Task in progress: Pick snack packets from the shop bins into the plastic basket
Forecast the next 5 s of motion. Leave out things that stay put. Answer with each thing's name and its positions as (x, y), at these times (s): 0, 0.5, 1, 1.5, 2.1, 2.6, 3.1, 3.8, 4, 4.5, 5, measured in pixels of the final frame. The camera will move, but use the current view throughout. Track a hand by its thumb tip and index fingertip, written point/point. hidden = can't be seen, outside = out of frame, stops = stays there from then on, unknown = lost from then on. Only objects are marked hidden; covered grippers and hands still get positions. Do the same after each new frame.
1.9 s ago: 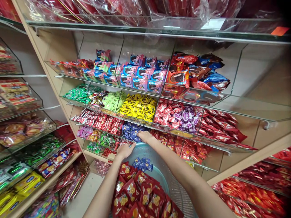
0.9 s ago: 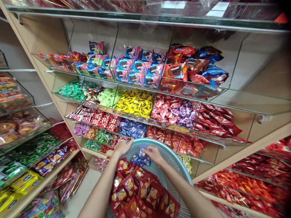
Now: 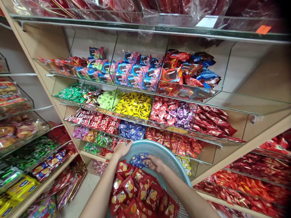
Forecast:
light blue plastic basket: (148, 184) (148, 184) (146, 181) (147, 183) (149, 185) (149, 184) (147, 189) (157, 196) (157, 202) (151, 211) (128, 192)
small blue snack packet: hidden hidden hidden (136, 132) (143, 152) (144, 157) hidden hidden hidden hidden hidden
left hand: (132, 141)/(127, 146) (133, 141)/(128, 146) (132, 141)/(128, 146) (133, 141)/(127, 146) (133, 142)/(128, 147) (133, 142)/(127, 147) (133, 144)/(126, 148) (136, 149)/(127, 155) (131, 153)/(122, 161) (122, 161)/(114, 169) (112, 147)/(105, 154)
right hand: (146, 155)/(146, 159) (142, 140)/(144, 142) (134, 139)/(134, 135) (137, 133)/(138, 132) (147, 150)/(148, 152) (147, 150)/(149, 156) (157, 145)/(157, 143) (159, 148)/(162, 147) (156, 149)/(158, 148) (147, 153)/(149, 150) (137, 146)/(141, 145)

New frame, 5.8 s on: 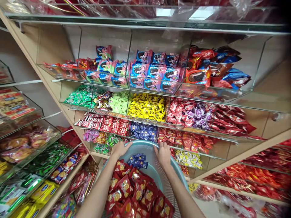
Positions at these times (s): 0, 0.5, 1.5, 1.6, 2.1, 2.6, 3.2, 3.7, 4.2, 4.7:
light blue plastic basket: (145, 184) (147, 187) (131, 178) (128, 179) (127, 178) (130, 174) (133, 169) (132, 173) stops
left hand: (131, 143)/(125, 147) (131, 146)/(124, 151) (127, 139)/(122, 142) (126, 139)/(121, 141) (124, 138)/(120, 141) (125, 138)/(121, 141) stops
right hand: (156, 146)/(159, 145) (156, 148)/(158, 147) (150, 146)/(153, 146) (149, 147)/(152, 147) (146, 146)/(150, 145) (148, 145)/(151, 144) (149, 140)/(152, 140) (143, 135)/(144, 136) (142, 135)/(144, 136) (135, 139)/(136, 141)

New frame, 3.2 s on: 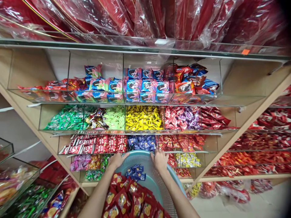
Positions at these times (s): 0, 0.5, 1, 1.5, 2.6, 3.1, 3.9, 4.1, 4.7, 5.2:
light blue plastic basket: (143, 190) (142, 196) (143, 196) (144, 198) (140, 189) (140, 189) (145, 194) (146, 193) (142, 190) (143, 192)
small blue snack packet: hidden hidden hidden hidden (134, 144) (139, 142) (129, 169) (124, 171) hidden hidden
right hand: (152, 152)/(155, 151) (144, 148)/(146, 148) (143, 148)/(145, 149) (139, 154)/(140, 156) (134, 146)/(135, 144) (139, 139)/(139, 140) (130, 166)/(130, 168) (125, 171)/(124, 172) (136, 148)/(136, 146) (143, 144)/(142, 145)

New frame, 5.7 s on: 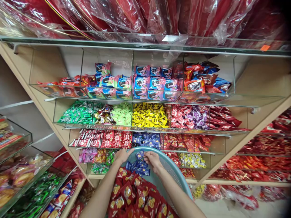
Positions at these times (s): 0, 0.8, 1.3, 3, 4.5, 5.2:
right hand: (144, 152)/(145, 154) (142, 145)/(142, 147) (141, 141)/(141, 143) unknown

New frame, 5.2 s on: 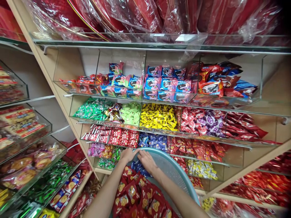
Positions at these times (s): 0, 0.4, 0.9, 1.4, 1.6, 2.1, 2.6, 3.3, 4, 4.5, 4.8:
small blue snack packet: hidden hidden (145, 140) (143, 139) (144, 141) (146, 150) (144, 156) (144, 158) hidden hidden hidden
right hand: (140, 158)/(138, 158) (141, 159)/(141, 160) (144, 147)/(142, 146) (143, 142)/(141, 142) (145, 144)/(142, 144) (151, 158)/(147, 155) (147, 155)/(146, 156) (148, 155)/(146, 156) (151, 153)/(147, 152) (160, 145)/(161, 147) (161, 145)/(161, 148)

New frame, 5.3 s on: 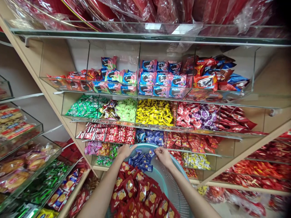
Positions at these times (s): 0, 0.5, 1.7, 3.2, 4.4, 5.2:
small blue snack packet: (151, 153) (153, 160) hidden hidden hidden hidden
small blue snack packet: hidden hidden (152, 137) (151, 157) hidden hidden
right hand: (155, 149)/(156, 152) (158, 157)/(157, 156) (152, 139)/(153, 139) (154, 155)/(155, 157) (156, 136)/(158, 135) (157, 142)/(157, 142)

